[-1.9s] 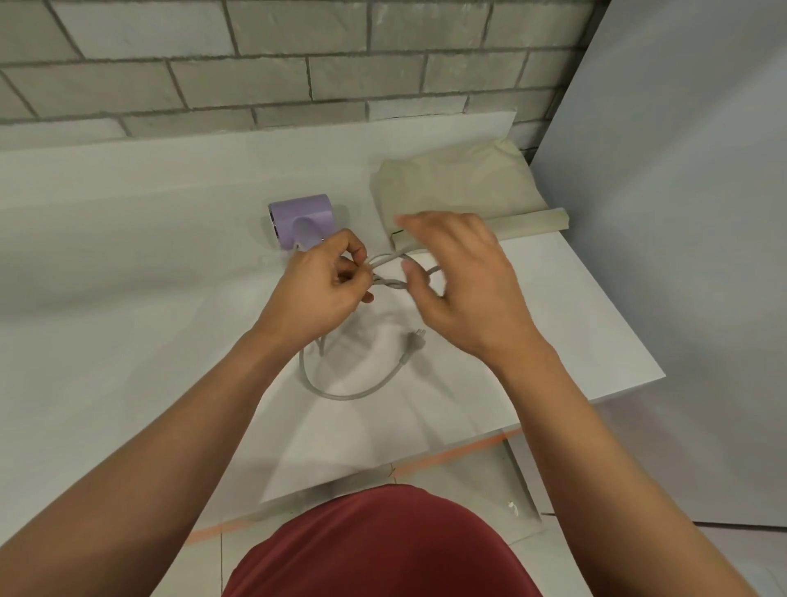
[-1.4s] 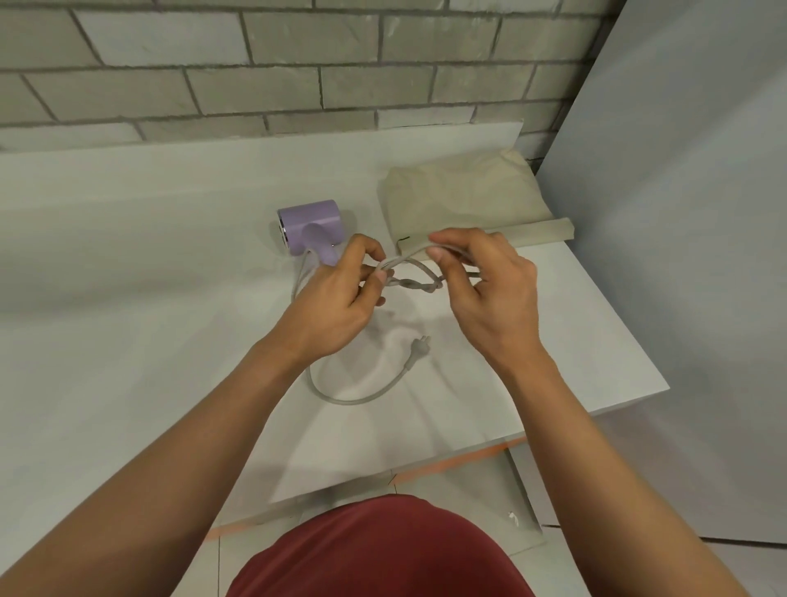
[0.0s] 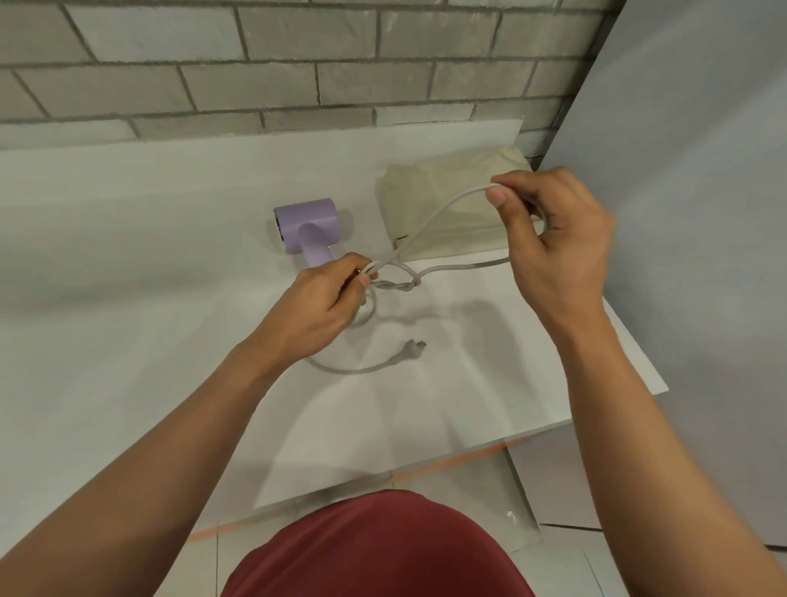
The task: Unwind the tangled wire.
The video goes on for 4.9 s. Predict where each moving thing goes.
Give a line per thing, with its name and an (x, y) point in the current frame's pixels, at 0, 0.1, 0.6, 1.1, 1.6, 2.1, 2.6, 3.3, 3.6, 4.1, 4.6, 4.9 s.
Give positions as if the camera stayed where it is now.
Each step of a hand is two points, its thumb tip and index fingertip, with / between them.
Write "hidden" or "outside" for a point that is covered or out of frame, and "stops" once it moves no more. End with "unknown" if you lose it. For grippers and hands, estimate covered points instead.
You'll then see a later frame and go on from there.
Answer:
grey power cord with plug: (396, 281) (396, 282) (387, 289) (386, 275) (385, 286) (373, 281) (382, 274) (368, 274) (382, 284) (372, 277) (392, 275) (366, 289)
left hand: (361, 275)/(372, 283) (361, 273)/(370, 284) (366, 276)/(368, 292) (357, 273)/(366, 285) (357, 278)/(363, 293) (345, 273)/(351, 292) (340, 272)/(345, 289) (330, 276)/(335, 298) (337, 273)/(342, 294) (332, 277)/(339, 295) (334, 276)/(346, 297) (339, 279)/(351, 300)
right hand: (503, 184)/(500, 181) (499, 196)/(493, 194) (403, 273)/(406, 276) (501, 177)/(495, 178) (390, 286)/(389, 255) (430, 251)/(420, 247) (449, 259)/(440, 214) (449, 204)/(454, 207) (406, 285)/(403, 242) (398, 243)/(403, 247) (457, 253)/(453, 221) (370, 264)/(373, 267)

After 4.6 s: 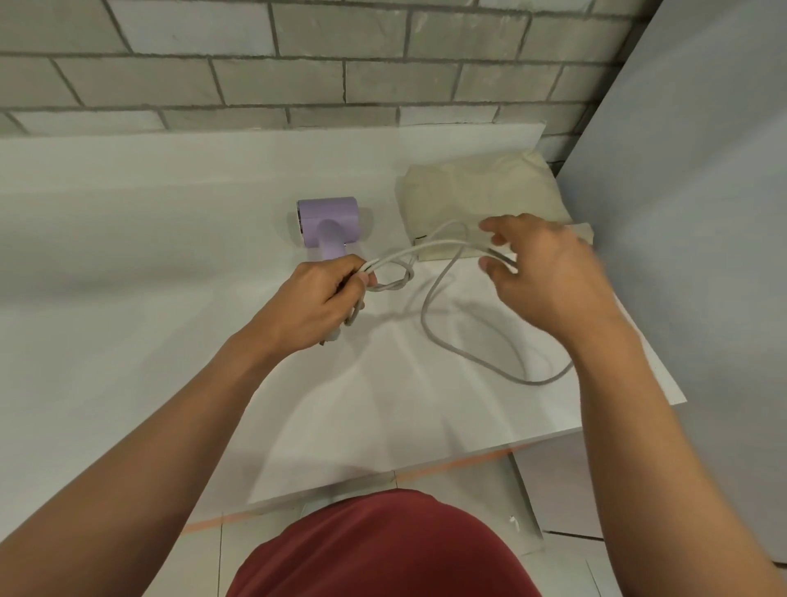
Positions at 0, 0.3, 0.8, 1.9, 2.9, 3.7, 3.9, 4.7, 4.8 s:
grey power cord with plug: (418, 273) (391, 286) (411, 264) (438, 293) (452, 299) (410, 303) (401, 305) (389, 322) (386, 323)
left hand: (360, 272)/(371, 293) (365, 275)/(375, 296) (365, 268)/(359, 293) (331, 303)/(348, 300) (383, 302)/(379, 285) (370, 309)/(387, 264) (364, 307)/(384, 267) (370, 284)/(373, 298) (365, 279)/(370, 292)
right hand: (484, 253)/(481, 221) (397, 261)/(399, 264) (442, 240)/(440, 245) (548, 247)/(543, 249) (573, 359)/(572, 347) (413, 321)/(410, 285) (404, 315)/(391, 299) (385, 315)/(395, 317) (390, 322)/(386, 312)

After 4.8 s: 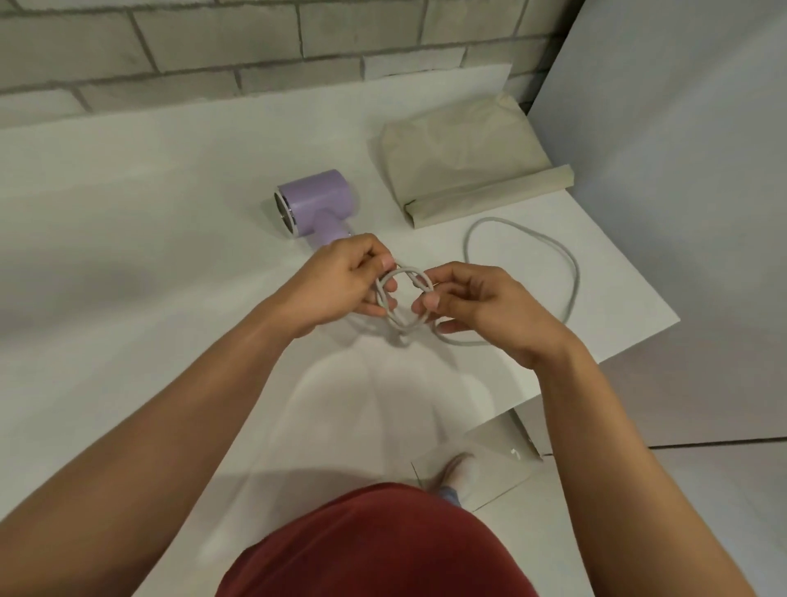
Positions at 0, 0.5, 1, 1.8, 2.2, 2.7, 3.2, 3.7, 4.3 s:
grey power cord with plug: (418, 302) (413, 296) (405, 294) (410, 295) (409, 289) (402, 306) (402, 296) (394, 290) (391, 296)
left hand: (386, 259)/(391, 271) (390, 242)/(383, 244) (389, 257)/(405, 259) (393, 257)/(390, 262) (346, 194)/(343, 218) (318, 200)/(323, 187) (366, 207)/(340, 216) (303, 204)/(286, 165) (370, 199)/(371, 206)
right hand: (425, 300)/(418, 291) (406, 287)/(428, 295) (411, 283)/(417, 282) (411, 278)/(415, 273) (419, 264)/(419, 251) (394, 295)/(388, 271) (406, 273)/(402, 287) (423, 266)/(414, 279) (426, 262)/(414, 274)

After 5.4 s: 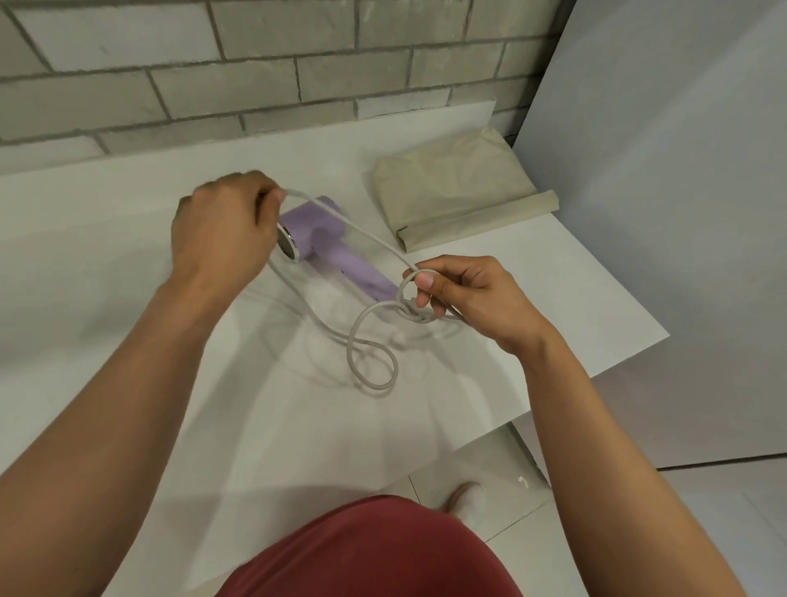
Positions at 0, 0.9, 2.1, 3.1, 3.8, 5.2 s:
grey power cord with plug: (375, 308) (370, 310) (379, 303) (373, 313) (377, 325) (386, 320)
left hand: (269, 188)/(268, 193) (263, 168)/(258, 172) (354, 214)/(357, 183) (295, 261)/(313, 256) (329, 330)/(336, 330) (413, 296)/(397, 283)
right hand: (420, 275)/(408, 283) (416, 279)/(403, 283) (424, 275)/(409, 280) (444, 267)/(431, 267) (449, 268)/(434, 270) (420, 301)/(421, 275)

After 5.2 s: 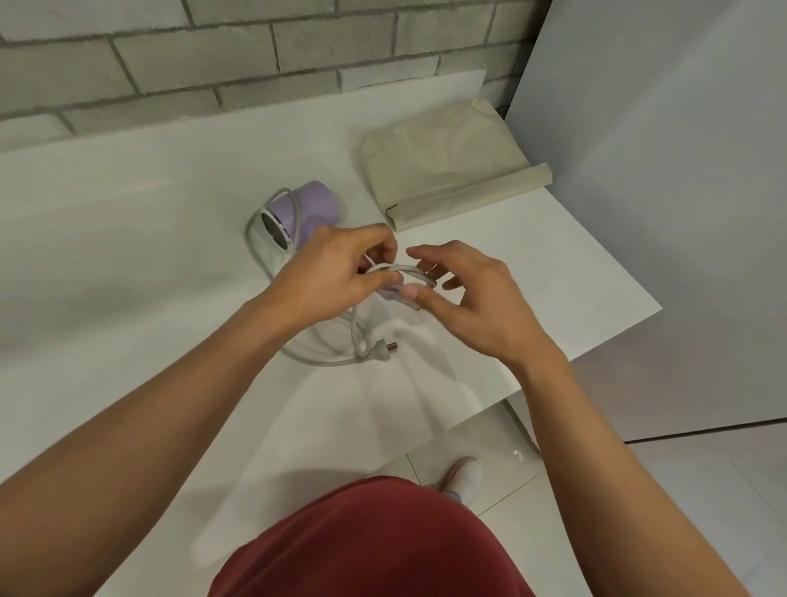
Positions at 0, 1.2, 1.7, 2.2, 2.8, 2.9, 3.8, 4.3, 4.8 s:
grey power cord with plug: (375, 302) (389, 281) (384, 300) (388, 288) (385, 290) (385, 300) (369, 287) (396, 295) (398, 302)
purple hair dryer: (310, 219) (310, 219) (310, 219) (310, 219) (285, 217) (290, 218) (268, 218) (315, 214) (342, 225)
left hand: (403, 276)/(386, 263) (376, 255)/(379, 263) (384, 255)/(389, 266) (376, 265)/(387, 257) (370, 251)/(377, 259) (363, 256)/(372, 265) (359, 253)/(366, 253) (374, 258)/(376, 253) (393, 273)/(390, 261)
right hand: (410, 281)/(411, 254) (449, 229)/(454, 224) (408, 255)/(407, 246) (434, 225)/(434, 226) (449, 230)/(444, 233) (438, 259)/(431, 243) (415, 183)/(413, 184) (457, 264)/(448, 239) (416, 253)/(411, 252)

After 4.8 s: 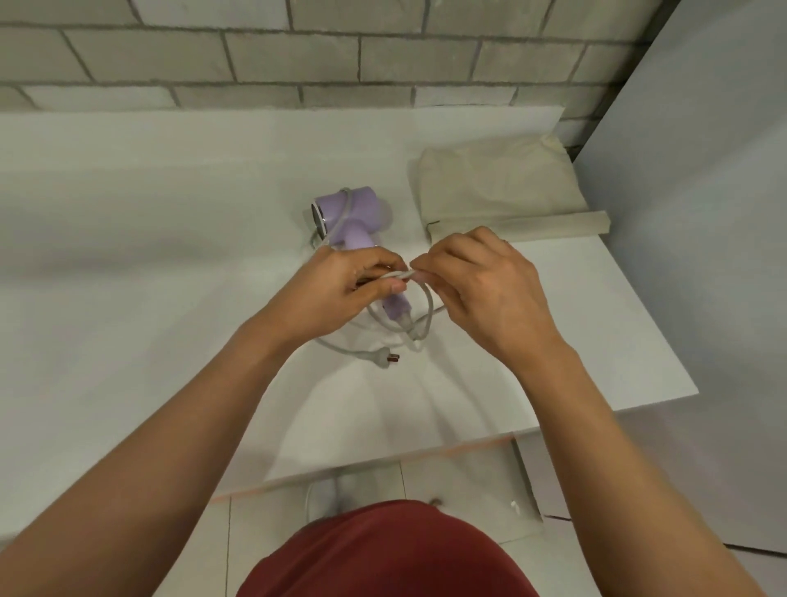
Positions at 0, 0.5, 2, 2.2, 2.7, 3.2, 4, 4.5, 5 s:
grey power cord with plug: (400, 310) (407, 307) (362, 306) (365, 306) (394, 309) (402, 308) (424, 312) (430, 318) (416, 327)
purple hair dryer: (352, 225) (364, 233) (350, 263) (341, 222) (347, 216) (349, 221) (357, 230) (364, 233) (365, 236)
left hand: (401, 282)/(403, 271) (377, 264)/(380, 260) (350, 296)/(359, 297) (367, 290)/(366, 290) (403, 270)/(405, 266) (384, 275)/(394, 269) (402, 294)/(402, 284) (415, 288)/(413, 292) (415, 306)/(405, 306)
right hand: (426, 268)/(423, 266) (494, 219)/(486, 220) (316, 228)/(294, 206) (317, 243)/(336, 252) (400, 263)/(402, 268) (489, 181)/(484, 196) (448, 206)/(438, 201) (530, 259)/(523, 221) (432, 252)/(441, 250)

